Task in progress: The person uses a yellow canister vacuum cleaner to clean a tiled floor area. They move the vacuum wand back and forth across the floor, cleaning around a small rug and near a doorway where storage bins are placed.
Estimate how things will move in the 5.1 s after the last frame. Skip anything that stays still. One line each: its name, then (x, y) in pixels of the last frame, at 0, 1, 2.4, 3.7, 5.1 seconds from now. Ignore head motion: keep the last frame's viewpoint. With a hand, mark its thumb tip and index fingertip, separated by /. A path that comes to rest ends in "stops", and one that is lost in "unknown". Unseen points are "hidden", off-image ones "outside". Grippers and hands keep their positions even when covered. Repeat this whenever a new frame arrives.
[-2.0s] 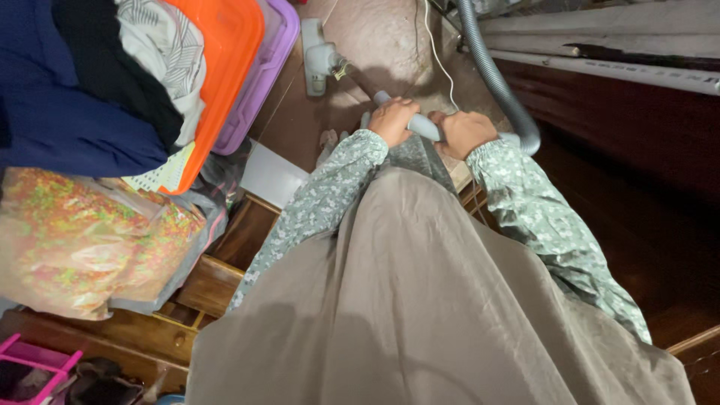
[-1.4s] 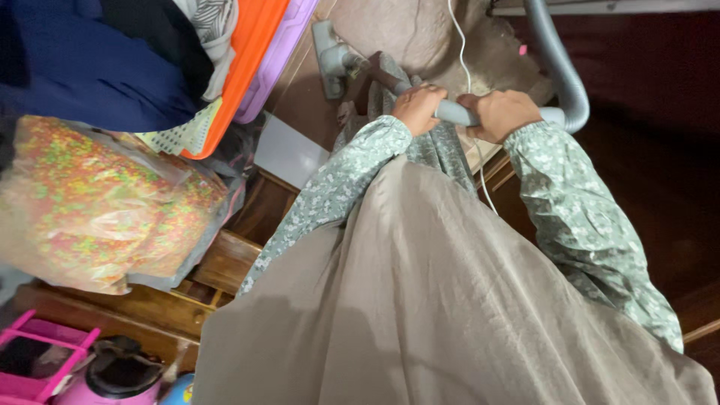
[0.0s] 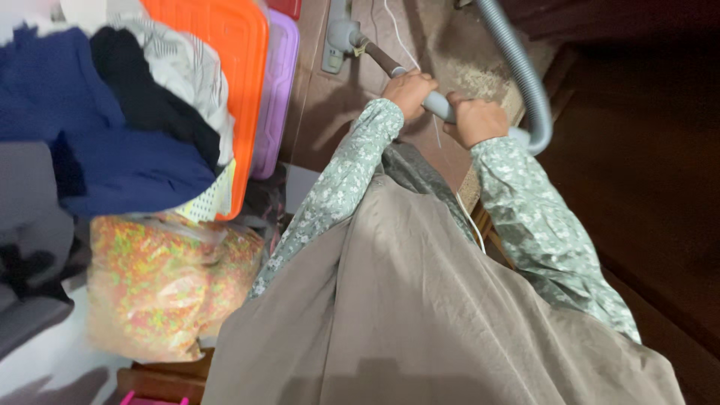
grey vacuum wand with floor head and hose: (398, 73) (384, 83) (375, 61) (428, 100) (453, 111)
left hand: (420, 106)/(430, 93) (385, 132)/(402, 121) (376, 101)/(386, 104) (436, 156)/(447, 148) (439, 157)/(452, 162)
right hand: (446, 129)/(449, 104) (406, 154)/(415, 134) (378, 135)/(395, 119) (455, 187)/(465, 164) (436, 192)/(444, 181)

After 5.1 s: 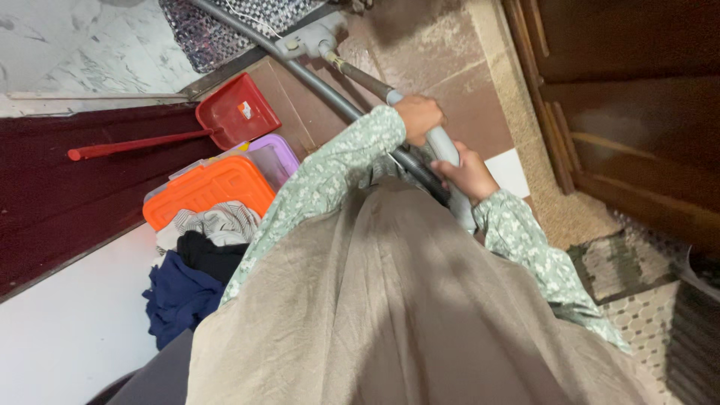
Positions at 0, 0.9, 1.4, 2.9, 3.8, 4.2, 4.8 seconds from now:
grey vacuum wand with floor head and hose: (393, 98) (426, 108) (429, 97) (524, 81) (553, 39) (561, 70) (572, 73)
left hand: (417, 136)/(432, 130) (427, 145)/(443, 134) (436, 135)/(434, 109) (527, 129)/(544, 121) (575, 82)/(579, 76) (589, 113)/(595, 108) (601, 119)/(607, 112)
right hand: (434, 166)/(438, 150) (417, 163)/(425, 156) (416, 142)/(427, 137) (526, 136)/(533, 131) (555, 102)/(569, 84) (577, 131)/(590, 112) (588, 140)/(597, 124)

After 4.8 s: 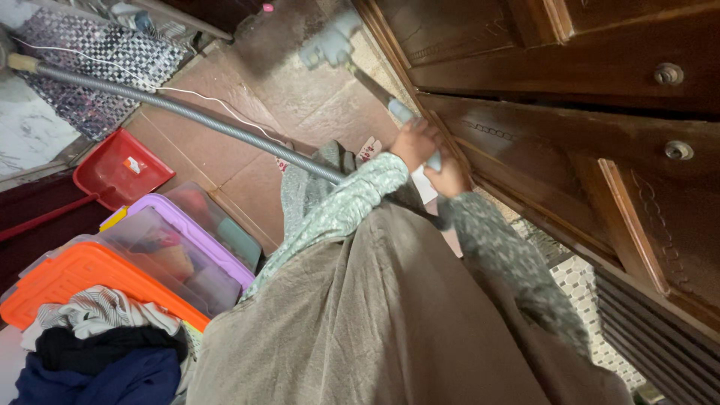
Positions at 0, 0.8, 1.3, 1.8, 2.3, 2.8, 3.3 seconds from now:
grey vacuum wand with floor head and hose: (397, 108) (397, 105) (395, 117) (338, 106) (307, 152) (225, 150) (265, 163)
left hand: (431, 148)/(437, 140) (430, 147)/(433, 139) (423, 157)/(428, 151) (362, 147)/(369, 139) (340, 191)/(349, 171) (259, 177)/(264, 166) (296, 194)/(302, 188)
right hand: (425, 169)/(434, 150) (421, 165)/(427, 150) (422, 177)/(425, 156) (365, 168)/(373, 147) (345, 209)/(350, 178) (268, 192)/(271, 172) (302, 214)/(310, 192)

